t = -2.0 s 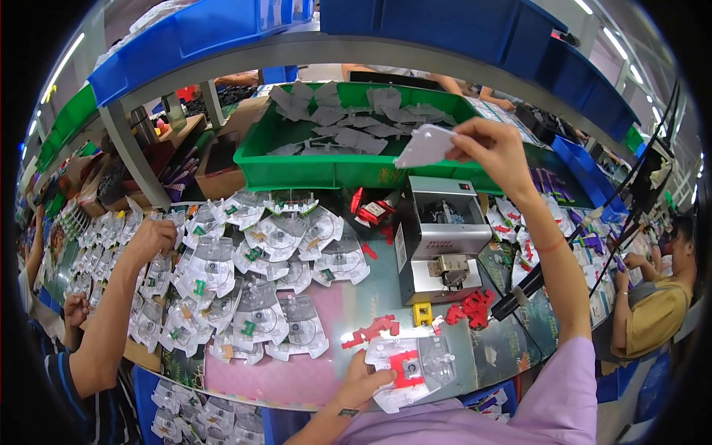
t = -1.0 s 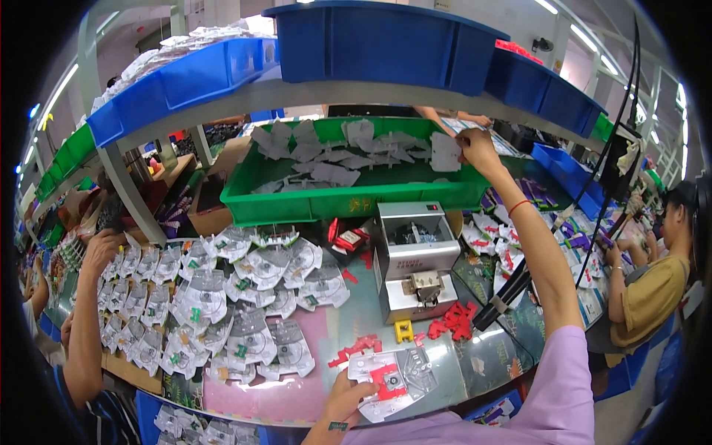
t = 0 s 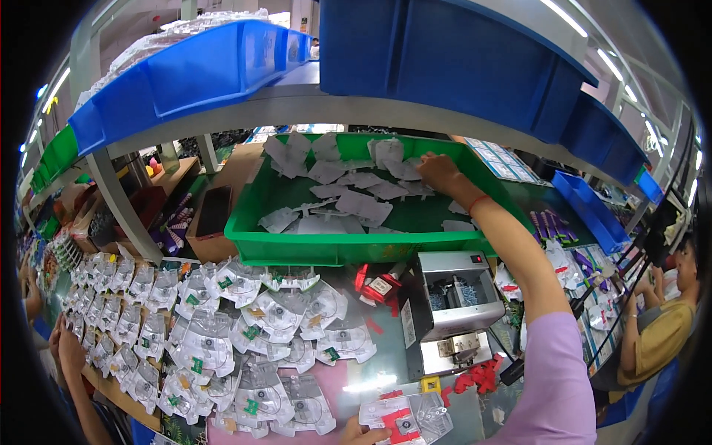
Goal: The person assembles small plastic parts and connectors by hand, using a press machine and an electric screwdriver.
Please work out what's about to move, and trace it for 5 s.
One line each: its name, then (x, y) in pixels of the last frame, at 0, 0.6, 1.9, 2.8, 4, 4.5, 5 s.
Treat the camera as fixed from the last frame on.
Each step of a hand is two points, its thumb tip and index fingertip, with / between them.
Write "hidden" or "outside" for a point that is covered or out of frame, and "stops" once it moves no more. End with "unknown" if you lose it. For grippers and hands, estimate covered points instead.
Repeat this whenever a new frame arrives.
white plastic housing with red inserts: (406, 421) (407, 432) (430, 430) (445, 435) (435, 444) (425, 442) (427, 438)
white plastic cover plate: (407, 169) (435, 209) (452, 419) (472, 424) (451, 435) (442, 434) (444, 432)
left hand: (390, 437)/(385, 417) (392, 441)/(392, 419) (417, 434)/(420, 416) (435, 440)/(439, 426) outside/(425, 430) outside/(422, 426) (437, 444)/(424, 421)
right hand: (425, 180)/(423, 174) (467, 210)/(459, 200) (467, 390)/(453, 381) (487, 416)/(484, 414) outside/(442, 420) outside/(435, 427) (554, 360)/(566, 341)

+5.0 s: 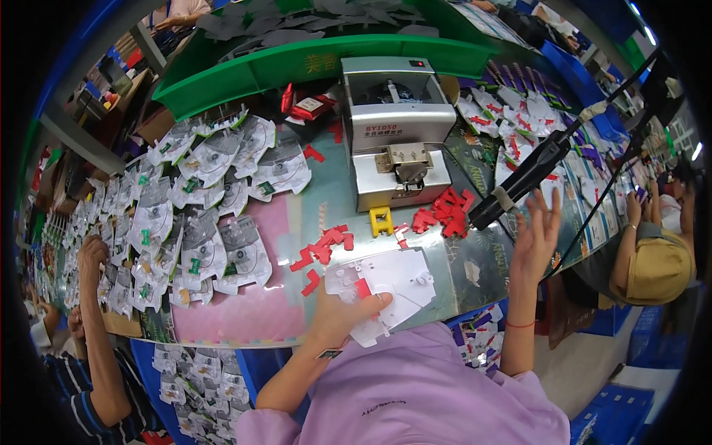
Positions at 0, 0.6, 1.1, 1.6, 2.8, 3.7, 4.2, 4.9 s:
white plastic housing with red inserts: (378, 291) (368, 273) (361, 265) (373, 267) (395, 280) (414, 290) (413, 283) (389, 269)
white plastic cover plate: (398, 285) (386, 261) (375, 251) (382, 250) (405, 267) (419, 282) (418, 267) (395, 255)
black electric screwdriver: (521, 180) (520, 134) (507, 109) (527, 177) (505, 105) (536, 224) (555, 193) (533, 160)
left hand: (389, 299)/(375, 269) (377, 277)/(364, 252) (370, 264)/(354, 242) (378, 263)/(364, 243) (393, 279)/(384, 257) (412, 293)/(411, 265) (411, 282)/(408, 262) (389, 268)/(379, 248)
right hand: (538, 213)/(553, 194) (462, 170)/(461, 152) (407, 151)/(415, 146) (415, 237)/(424, 226) (411, 148)/(422, 152) (422, 296)/(437, 220) (429, 225)/(448, 204) (436, 232)/(437, 225)

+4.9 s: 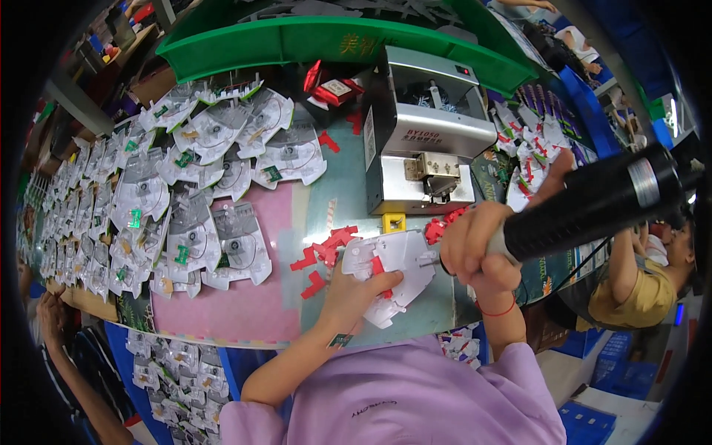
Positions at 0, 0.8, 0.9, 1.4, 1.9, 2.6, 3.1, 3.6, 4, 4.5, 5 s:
white plastic housing with red inserts: (387, 273) (401, 274) (402, 277) (391, 272) (382, 288) (426, 306) (525, 213) hidden hidden hidden hidden
white plastic cover plate: (405, 265) (421, 266) (421, 268) (413, 262) (413, 285) (475, 308) hidden hidden hidden hidden hidden
black electric screwdriver: (578, 209) (574, 312) (572, 310) (566, 272) (522, 199) (534, 205) stops
white plastic housing with green circuit board: (141, 195) (141, 195) (141, 195) (141, 195) (141, 195) (141, 195) (141, 195) (141, 195) (141, 195) (141, 195) (132, 213)
left hand: (398, 278)/(388, 254) (414, 284)/(405, 254) (415, 287)/(405, 254) (406, 280)/(397, 254) (401, 313)/(398, 260) (434, 360)/(462, 296) (417, 327)/(427, 281) (376, 311)/(384, 268) (232, 260)/(247, 237) (120, 209)/(118, 209) (105, 235)/(111, 236)
right hand: (481, 265)/(476, 254) (504, 334)/(493, 317) (503, 336)/(491, 318) (510, 316)/(494, 301) (493, 217)/(496, 201) (489, 289)/(473, 284) (561, 219)/(560, 204) (541, 259)/(544, 244) (445, 304)/(432, 303) (430, 310)/(411, 310) (421, 313)/(403, 313)

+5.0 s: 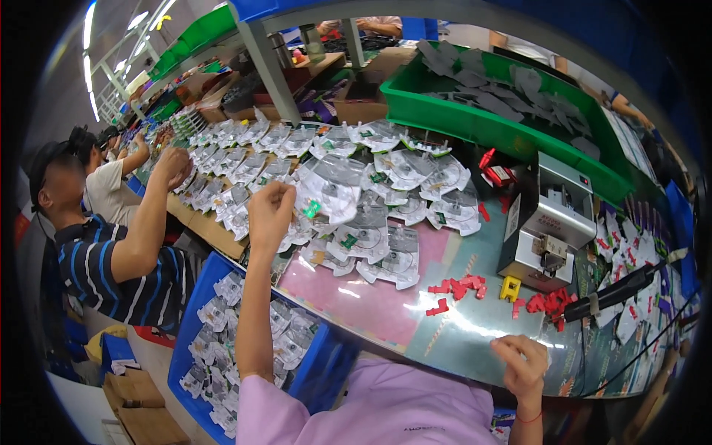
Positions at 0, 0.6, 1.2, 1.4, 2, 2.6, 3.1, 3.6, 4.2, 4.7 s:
white plastic housing with green circuit board: (328, 190) (485, 319) (478, 322) (477, 306) (477, 308) (473, 314) (458, 313) (433, 298) (444, 306) (449, 310)
small red plastic connector: hidden (536, 293) (536, 293) (536, 293) (536, 293) (536, 293) (536, 293) (520, 298) (512, 314) (479, 310)
left hand: (291, 191)/(291, 195) (445, 308)/(447, 303) (461, 319)/(478, 321) (458, 311)/(477, 311) (451, 314)/(464, 313) (474, 349)/(473, 330) (457, 338)/(456, 322) (432, 327)/(430, 302) (447, 333)/(443, 315) (453, 337)/(449, 327)
right hand: (507, 352)/(497, 342) (515, 310)/(516, 282) (511, 309)/(518, 277) (503, 341)/(510, 311) (473, 371)/(470, 366) (462, 383)/(462, 380) (490, 377)/(485, 376) (515, 308)/(521, 304) (504, 334)/(508, 326) (482, 346)/(482, 328)

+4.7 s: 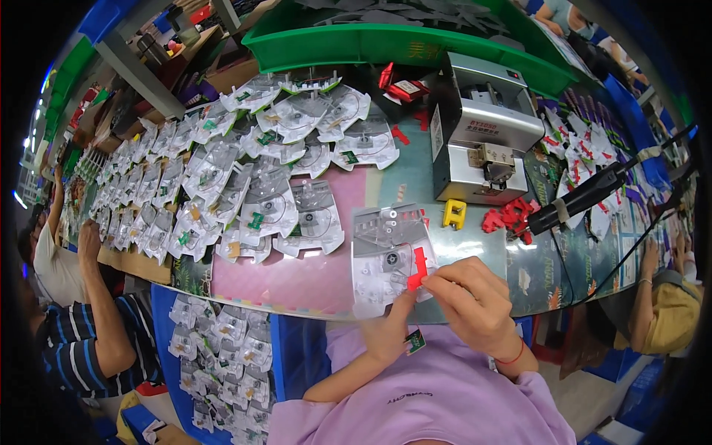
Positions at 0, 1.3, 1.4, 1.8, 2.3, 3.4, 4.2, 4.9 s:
white plastic housing with green circuit board: (393, 259) (386, 273) (379, 279) (372, 315) (397, 326) (436, 324) (435, 277) (435, 275)
small red plastic connector: (417, 269) (399, 280) (391, 288) (375, 328) (393, 337) (429, 337) (429, 291) (430, 291)
small red plastic connector: hidden hidden (423, 225) (423, 225) (423, 225) (428, 311) (427, 263) (427, 262)
white plastic cover plate: hidden hidden hidden hidden hidden hidden (387, 4) (389, 31)
left hand: (407, 290)/(399, 280) (393, 301)/(382, 283) (381, 299)/(365, 279) (358, 328)/(352, 297) (379, 335)/(383, 306) (421, 324)/(433, 292) (416, 281)/(422, 250) (418, 284)/(418, 252)
right hand: (442, 295)/(434, 278) (418, 311)/(407, 299) (407, 318)/(395, 305) (423, 227)/(426, 216) (428, 239)/(427, 232) (429, 308)/(430, 304) (452, 55)/(433, 38) (398, 28)/(404, 21)

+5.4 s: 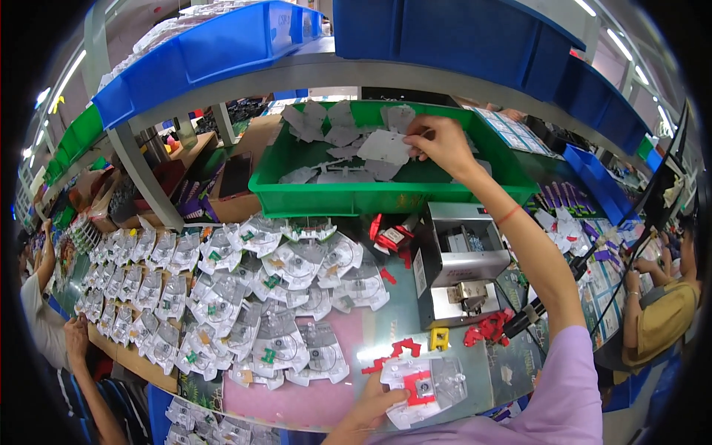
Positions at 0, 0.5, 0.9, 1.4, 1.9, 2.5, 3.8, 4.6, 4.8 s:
white plastic housing with green circuit board: (424, 388) (418, 375) (429, 383) (436, 382) (449, 385) (451, 387) (427, 391) stops
small red plastic connector: (421, 400) (421, 386) (427, 396) (439, 395) (454, 398) (451, 401) hidden hidden hidden
small red plastic connector: (416, 379) (411, 364) (422, 375) (429, 375) (444, 376) (443, 379) (418, 389) stops
white plastic cover plate: (385, 148) (464, 345) (464, 378) (467, 372) (476, 380) (469, 383) (448, 384) stops
left hand: (407, 397)/(407, 370) (404, 383)/(404, 355) (419, 390)/(423, 366) (428, 388)/(430, 364) (442, 390)/(444, 374) (441, 392)/(446, 374) (436, 393)/(427, 380) stops
right hand: (408, 143)/(409, 140) (483, 316)/(485, 314) (480, 353)/(481, 349) (485, 363)/(481, 353) (493, 369)/(494, 361) (493, 375)/(489, 368) (449, 408)/(458, 358) (438, 410)/(455, 351) (437, 407)/(458, 348)

